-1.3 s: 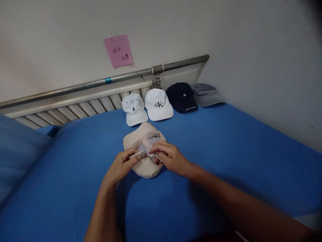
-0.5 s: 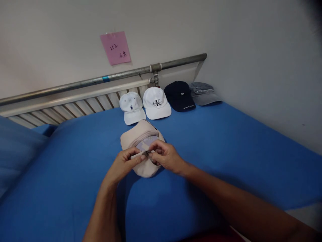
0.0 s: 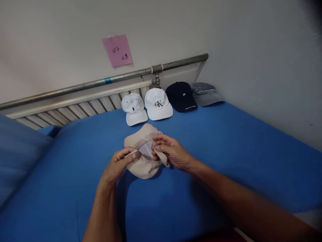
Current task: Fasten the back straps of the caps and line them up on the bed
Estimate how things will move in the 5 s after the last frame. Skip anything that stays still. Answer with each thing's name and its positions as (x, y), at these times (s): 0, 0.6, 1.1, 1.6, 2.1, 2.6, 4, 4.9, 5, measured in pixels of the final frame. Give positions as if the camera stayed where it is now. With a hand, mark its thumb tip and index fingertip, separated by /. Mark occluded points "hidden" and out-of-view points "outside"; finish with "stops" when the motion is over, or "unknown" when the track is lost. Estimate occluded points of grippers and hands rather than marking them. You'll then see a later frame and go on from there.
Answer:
beige baseball cap: (144, 151) (145, 152) (147, 152) (148, 153) (149, 153) stops
left hand: (137, 154)/(139, 154) (135, 154)/(134, 152) (138, 154)/(137, 153) (139, 154)/(138, 153) (140, 155)/(140, 154) (143, 155)/(142, 155) (144, 160)/(143, 155) stops
right hand: (154, 148)/(152, 140) (152, 150)/(150, 144) (148, 157)/(146, 154) (148, 156)/(146, 152) (149, 158)/(147, 155) (147, 159)/(146, 156) (150, 159)/(148, 152) (150, 162)/(149, 155) (151, 162)/(149, 154)

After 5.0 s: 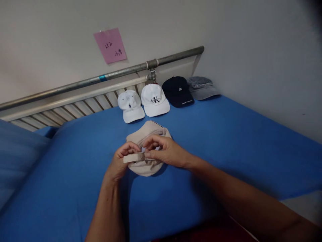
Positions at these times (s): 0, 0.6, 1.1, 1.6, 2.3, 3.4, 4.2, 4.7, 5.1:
beige baseball cap: (147, 148) (147, 148) (147, 150) (148, 150) (147, 154) stops
left hand: (139, 154)/(138, 151) (139, 156)/(139, 152) (125, 155)/(129, 164) (139, 168)/(132, 170) (138, 167)/(132, 170) (143, 168)/(149, 161) (139, 162)/(143, 153) (142, 156)/(143, 146) (143, 154)/(142, 146)
right hand: (147, 156)/(145, 149) (146, 155)/(144, 149) (148, 156)/(145, 153) (145, 167)/(146, 165) (144, 164)/(149, 165) (141, 171)/(138, 167) (145, 163)/(146, 160) (148, 160)/(148, 159) (149, 157)/(150, 164)

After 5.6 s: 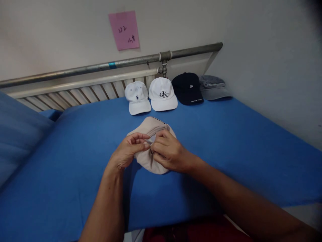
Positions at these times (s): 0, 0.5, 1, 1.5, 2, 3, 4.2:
left hand: (151, 145)/(149, 138) (151, 144)/(148, 136) (149, 142)/(146, 136) (151, 145)/(148, 140) (144, 144)/(145, 141) (144, 145)/(146, 139) (152, 152)/(153, 148)
right hand: (154, 149)/(155, 156) (154, 147)/(154, 153) (155, 147)/(153, 141) (154, 150)/(153, 147) (154, 152)/(154, 147) (156, 149)/(154, 147) (161, 146)/(156, 145)

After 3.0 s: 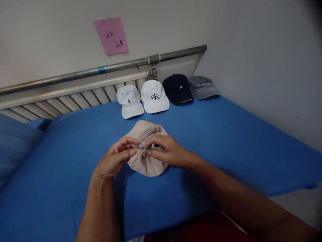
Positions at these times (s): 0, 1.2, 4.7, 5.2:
beige baseball cap: (146, 147) (147, 147) (122, 180) (128, 169)
left hand: (136, 149)/(138, 143) (145, 155)/(146, 151) unknown

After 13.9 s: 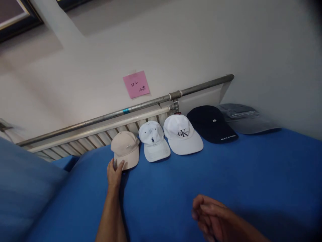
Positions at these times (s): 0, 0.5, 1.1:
left hand: (123, 161)/(115, 157) (132, 162)/(120, 156) (130, 161)/(120, 157)
right hand: (201, 205)/(196, 209) (198, 211)/(195, 214) (193, 216)/(192, 216)

